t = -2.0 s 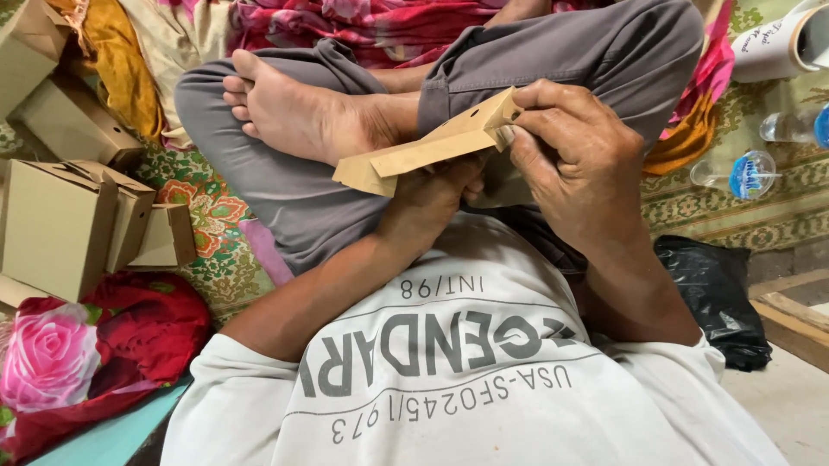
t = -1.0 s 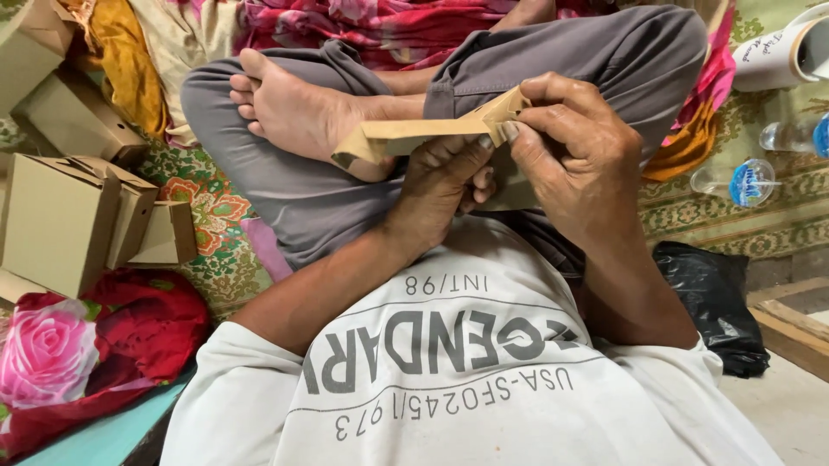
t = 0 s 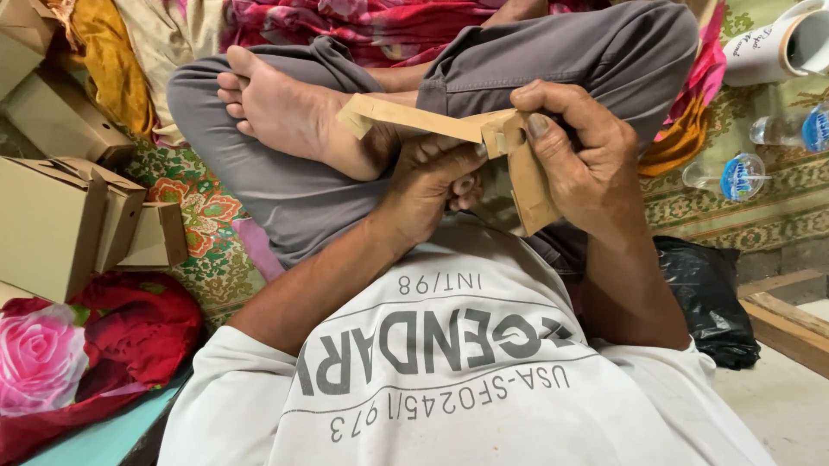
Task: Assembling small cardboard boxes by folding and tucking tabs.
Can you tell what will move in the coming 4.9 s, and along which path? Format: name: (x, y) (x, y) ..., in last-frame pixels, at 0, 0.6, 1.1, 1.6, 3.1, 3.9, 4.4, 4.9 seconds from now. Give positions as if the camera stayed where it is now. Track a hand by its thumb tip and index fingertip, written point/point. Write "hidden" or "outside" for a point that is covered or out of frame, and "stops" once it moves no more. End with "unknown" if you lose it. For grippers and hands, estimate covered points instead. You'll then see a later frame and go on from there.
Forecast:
small brown cardboard box with hinged lid: (492, 140) (508, 141) (474, 130) (480, 102) (471, 111) (447, 139) (443, 132) (515, 103)
left hand: (478, 153)/(487, 148) (502, 154)/(509, 153) (490, 148)/(488, 155) (503, 141)/(513, 133) (490, 157)/(493, 140) (486, 156)/(489, 131) (513, 161)/(500, 150) (455, 167)/(454, 152)
right hand: (530, 124)/(521, 101) (536, 121)/(512, 116) (501, 138)/(494, 109) (542, 121)/(530, 89) (510, 116)/(504, 99) (512, 135)/(509, 113) (528, 147)/(519, 125) (605, 109)/(602, 89)

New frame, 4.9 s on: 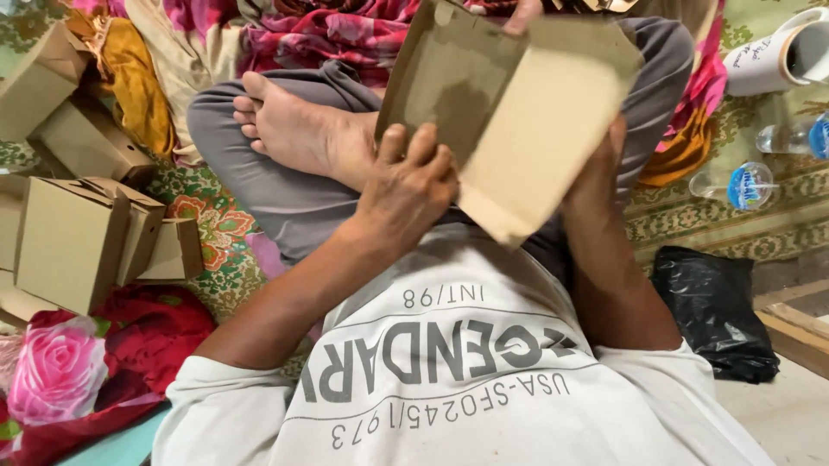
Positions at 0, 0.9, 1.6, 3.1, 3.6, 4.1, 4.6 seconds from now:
small brown cardboard box with hinged lid: (505, 114) (465, 128) (463, 119) (486, 144) (487, 142) (489, 137) (497, 110)
left hand: (449, 176)/(448, 162) (423, 177)/(420, 164) (375, 76)/(385, 62) (423, 132)/(425, 79) (425, 131)/(422, 77) (424, 129)/(422, 79) (420, 124)/(418, 74)
right hand: (593, 116)/(590, 97) (492, 71)/(491, 58) (498, 66)/(496, 46) (452, 52)/(440, 35) (482, 69)/(466, 21) (500, 46)/(519, 12) (420, 182)/(433, 168)

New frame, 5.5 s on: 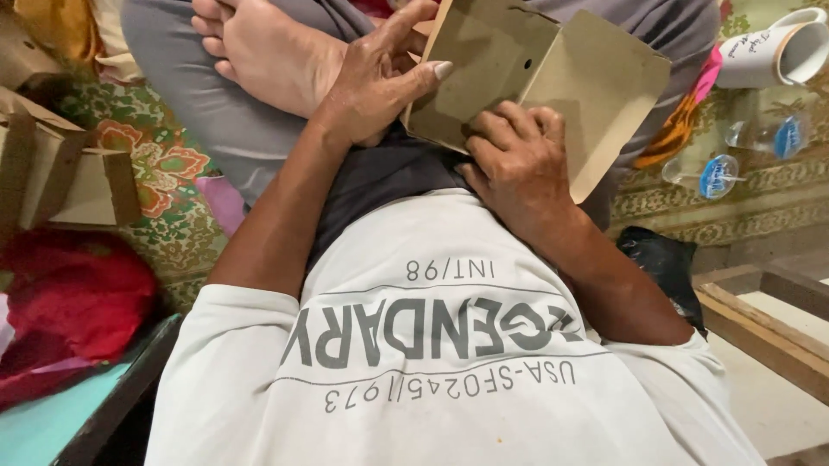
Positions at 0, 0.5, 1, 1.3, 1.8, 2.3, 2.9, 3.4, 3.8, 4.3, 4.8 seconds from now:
small brown cardboard box with hinged lid: (538, 75) (535, 78) (533, 81) (532, 84) (521, 96) (528, 82) (541, 86) (523, 94) (516, 100) (464, 74) (460, 52)
left hand: (439, 76)/(437, 13) (440, 79)/(444, 15) (441, 83)/(441, 16) (438, 79)/(443, 21) (428, 79)/(436, 10) (422, 67)/outside (434, 94)/(424, 65) (515, 185)/(506, 198) (503, 157)/(506, 185) (507, 154)/(508, 173) (522, 136)/(518, 163)
right hand: (469, 158)/(469, 142) (469, 143)/(474, 150) (461, 146)/(468, 147) (468, 151)/(469, 153) (596, 108)/(639, 65) (650, 69)/(672, 31) (653, 103)/(660, 73) (594, 142)/(587, 122) (581, 173)/(576, 162) (528, 211)/(573, 193) (530, 179)/(550, 154)

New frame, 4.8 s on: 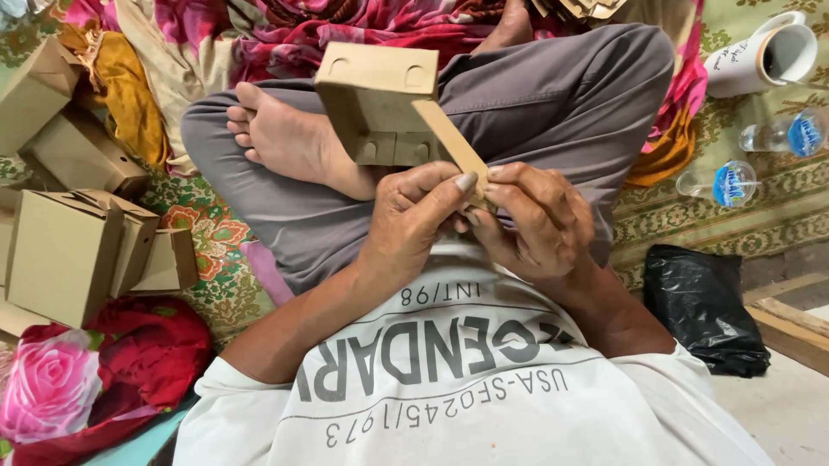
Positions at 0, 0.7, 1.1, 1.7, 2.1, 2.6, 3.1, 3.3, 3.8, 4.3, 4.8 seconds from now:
small brown cardboard box with hinged lid: (399, 119) (403, 113) (412, 90) (418, 89) (424, 89) (435, 82) (430, 80) (424, 80) (427, 79) (431, 68) (426, 64)
left hand: (469, 175)/(473, 197) (500, 213)/(475, 198) (480, 153)/(493, 158) (480, 167)/(467, 181) (480, 174)/(478, 181) (457, 168)/(457, 168) (459, 166)/(462, 168) (466, 173)/(468, 172) (461, 140)/(467, 137) (462, 135)/(463, 140) (454, 140)/(458, 150)
right hand: (476, 211)/(491, 187) (471, 198)/(477, 178) (471, 192)/(486, 138) (468, 146)/(481, 117) (509, 141)/(496, 143) (494, 146)/(488, 155) (483, 148)/(479, 156) (483, 149)/(475, 156) (496, 129)/(486, 133) (479, 136)/(470, 133) (477, 135)/(468, 134)

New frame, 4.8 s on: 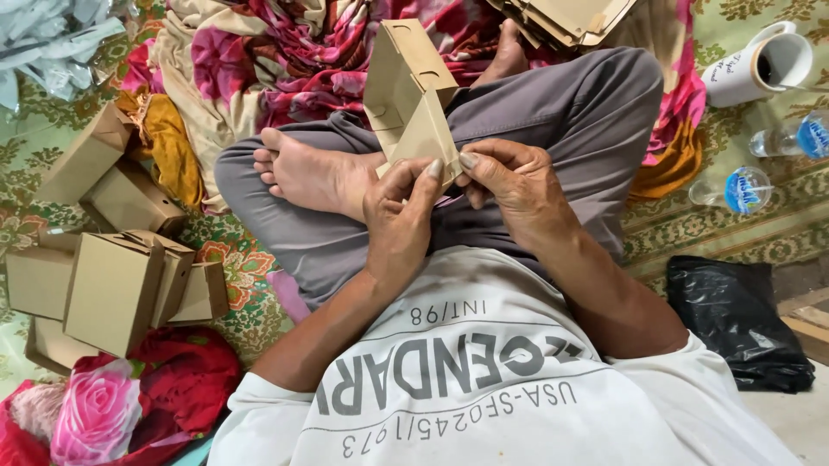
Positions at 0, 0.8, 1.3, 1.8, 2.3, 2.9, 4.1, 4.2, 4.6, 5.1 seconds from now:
small brown cardboard box with hinged lid: (412, 98) (405, 104) (407, 104) (402, 106) (389, 108) stops
left hand: (442, 164)/(448, 174) (444, 182)/(441, 180) (440, 183)/(444, 177) (423, 175)/(426, 174) (430, 176)/(429, 179) (433, 175)/(433, 180) (424, 180)/(429, 172) (421, 182)/(427, 173) (415, 175)/(419, 170) (419, 168)/(422, 174)
right hand: (466, 157)/(458, 157) (451, 168)/(447, 166) (458, 164)/(457, 167) (452, 151)/(452, 157) (439, 152)/(437, 153) (438, 153)/(435, 152) (435, 151)/(434, 154) (435, 153)/(433, 154) (436, 154)/(435, 157) (439, 158)/(440, 162)

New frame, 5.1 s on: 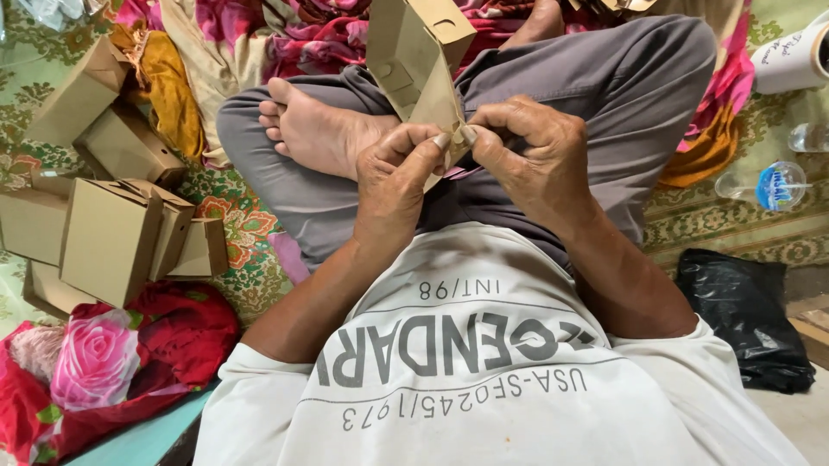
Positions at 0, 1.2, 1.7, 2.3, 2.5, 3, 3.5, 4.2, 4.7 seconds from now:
small brown cardboard box with hinged lid: (420, 73) (421, 74) (448, 112) (446, 119) (443, 119) (444, 125) (441, 129) (448, 130) (442, 122)
left hand: (448, 138)/(450, 145) (450, 158)/(450, 147) (436, 172)/(448, 155) (433, 163)/(444, 143) (431, 161)/(443, 143) (431, 162)/(448, 150) (430, 167)/(449, 154) (437, 166)/(453, 154) (447, 178)/(455, 150)
right hand: (471, 129)/(473, 134) (514, 114)/(502, 100) (482, 156)/(485, 152) (485, 158)/(473, 165) (485, 160)/(472, 167) (475, 168)/(471, 178) (475, 172)/(471, 182) (476, 160)/(469, 166) (484, 154)/(476, 160)

